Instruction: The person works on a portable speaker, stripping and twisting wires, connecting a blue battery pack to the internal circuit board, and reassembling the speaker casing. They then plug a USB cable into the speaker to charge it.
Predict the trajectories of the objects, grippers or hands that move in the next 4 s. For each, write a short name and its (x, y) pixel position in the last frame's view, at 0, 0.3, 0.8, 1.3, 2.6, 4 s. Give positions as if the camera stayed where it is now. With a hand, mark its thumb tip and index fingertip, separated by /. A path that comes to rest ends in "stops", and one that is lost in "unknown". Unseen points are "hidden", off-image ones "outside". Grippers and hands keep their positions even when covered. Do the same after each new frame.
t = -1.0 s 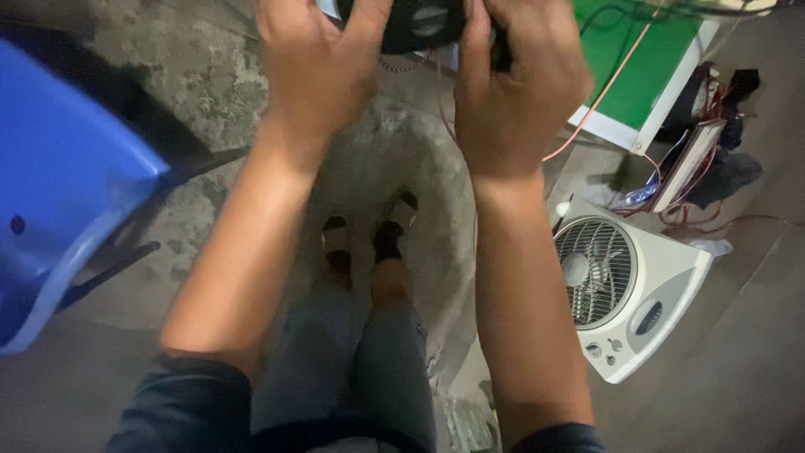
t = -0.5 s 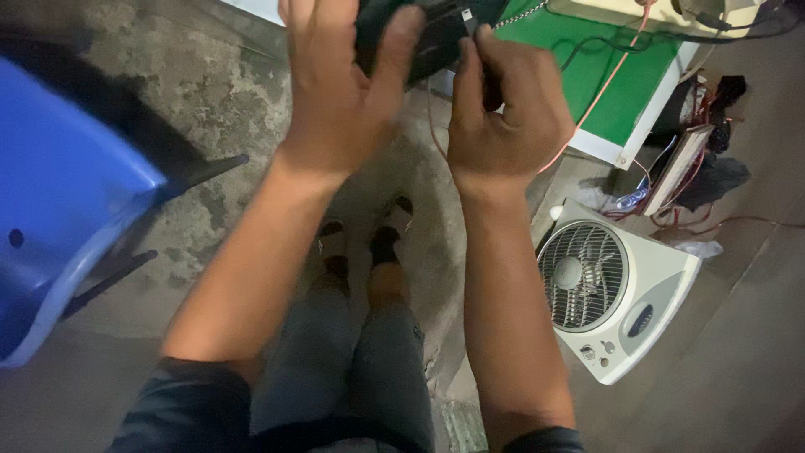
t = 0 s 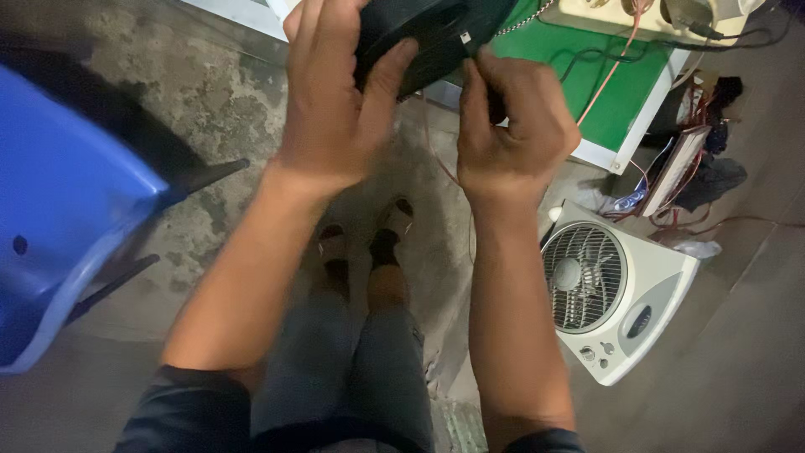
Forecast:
black portable speaker: (421, 34) (421, 34) (425, 37) (426, 37) (439, 22) (415, 17)
black USB cable: (572, 59) (577, 57) (580, 59) (578, 60) (545, 94) (553, 96)
left hand: (402, 47)/outside (401, 47)/outside (396, 43)/outside (398, 43)/outside (393, 80)/outside (353, 96)/outside
right hand: (470, 64)/(483, 53) (471, 60)/(482, 56) (479, 65)/(490, 61) (470, 61)/(481, 57) (534, 131)/(558, 118) (579, 199)/(594, 179)

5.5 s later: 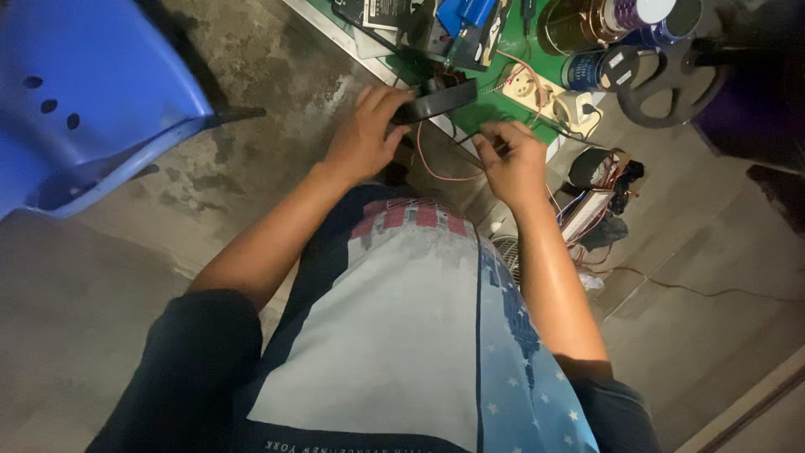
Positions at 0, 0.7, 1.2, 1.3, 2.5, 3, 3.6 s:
black USB cable: (478, 136) (476, 134) (478, 135) (478, 137) (468, 143) (461, 150) (454, 156)
left hand: (405, 132)/(410, 95) (416, 136)/(421, 101) (411, 124)/(413, 88) (405, 121)/(411, 85) (396, 105)/(403, 69) (396, 112)/(404, 67) (366, 132)/(364, 104)
right hand: (478, 139)/(484, 131) (474, 135)/(481, 125) (478, 138)/(483, 130) (478, 140)/(485, 130) (468, 156)/(475, 147) (455, 159)/(460, 150) (442, 168)/(447, 165)

